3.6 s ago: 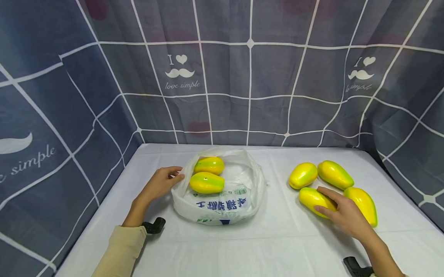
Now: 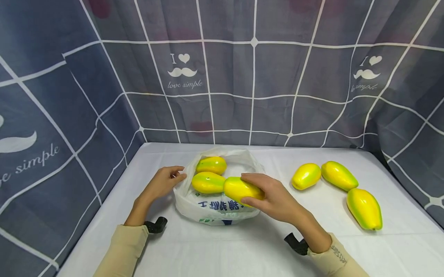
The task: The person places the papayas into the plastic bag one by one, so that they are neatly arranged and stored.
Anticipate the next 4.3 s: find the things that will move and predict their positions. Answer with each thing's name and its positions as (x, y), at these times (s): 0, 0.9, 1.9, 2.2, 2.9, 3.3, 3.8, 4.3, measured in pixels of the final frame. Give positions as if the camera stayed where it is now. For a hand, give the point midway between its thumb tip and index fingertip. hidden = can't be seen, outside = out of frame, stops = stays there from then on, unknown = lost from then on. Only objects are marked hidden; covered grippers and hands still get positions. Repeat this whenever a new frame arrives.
yellow-green papaya: (244, 191) (220, 199) (211, 203) (209, 203) stops
right hand: (240, 191) (215, 199) (205, 202) (204, 203) (199, 204) (200, 204) stops

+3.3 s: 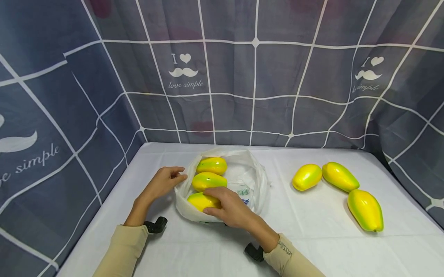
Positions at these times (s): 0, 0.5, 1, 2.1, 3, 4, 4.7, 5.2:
right hand: (200, 204) (201, 204) (203, 202) (204, 199) (239, 193) (288, 185) (300, 181) (303, 173)

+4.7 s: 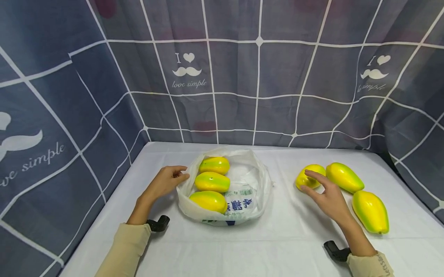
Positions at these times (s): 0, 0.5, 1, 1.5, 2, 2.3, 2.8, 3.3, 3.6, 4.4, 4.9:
yellow-green papaya: (310, 178) (310, 178) (310, 178) (309, 182) (310, 184) (309, 184) (309, 185) (308, 182) (299, 178) (265, 173) (249, 174)
right hand: (303, 181) (306, 173) (310, 173) (309, 177) (309, 179) (310, 180) (310, 181) (310, 178) (301, 175) (267, 171) (249, 172)

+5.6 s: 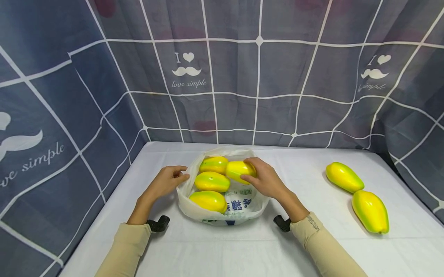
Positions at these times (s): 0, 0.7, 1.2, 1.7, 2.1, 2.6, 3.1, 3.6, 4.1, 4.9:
right hand: (241, 170) (244, 169) (243, 168) (245, 168) (243, 168) (242, 166) (241, 168) (242, 167) (242, 168) (267, 178)

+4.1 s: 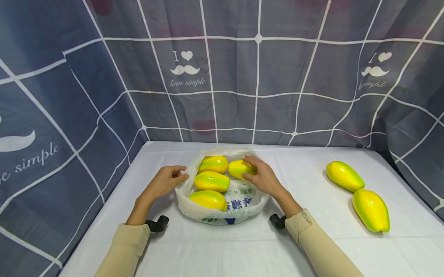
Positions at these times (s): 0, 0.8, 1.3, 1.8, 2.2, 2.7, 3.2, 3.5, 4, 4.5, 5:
right hand: (241, 168) (267, 178) (293, 190) (320, 195) (344, 196) (365, 200) (370, 199) (368, 201) (365, 202) (359, 202) (363, 202)

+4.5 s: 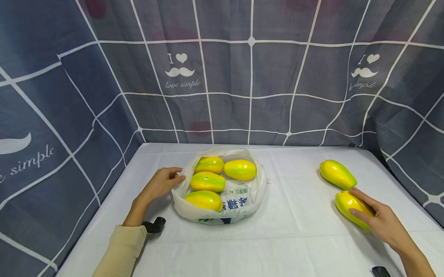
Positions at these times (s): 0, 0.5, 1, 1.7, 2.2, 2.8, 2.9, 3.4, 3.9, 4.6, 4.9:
yellow-green papaya: (356, 211) (356, 212) (356, 212) (350, 213) (336, 208) (300, 193) (293, 190) (266, 184) (243, 177) (239, 183) (241, 183)
right hand: (351, 199) (355, 199) (353, 201) (350, 203) (334, 199) (296, 187) (289, 185) (262, 180) (237, 179) (232, 182) (234, 183)

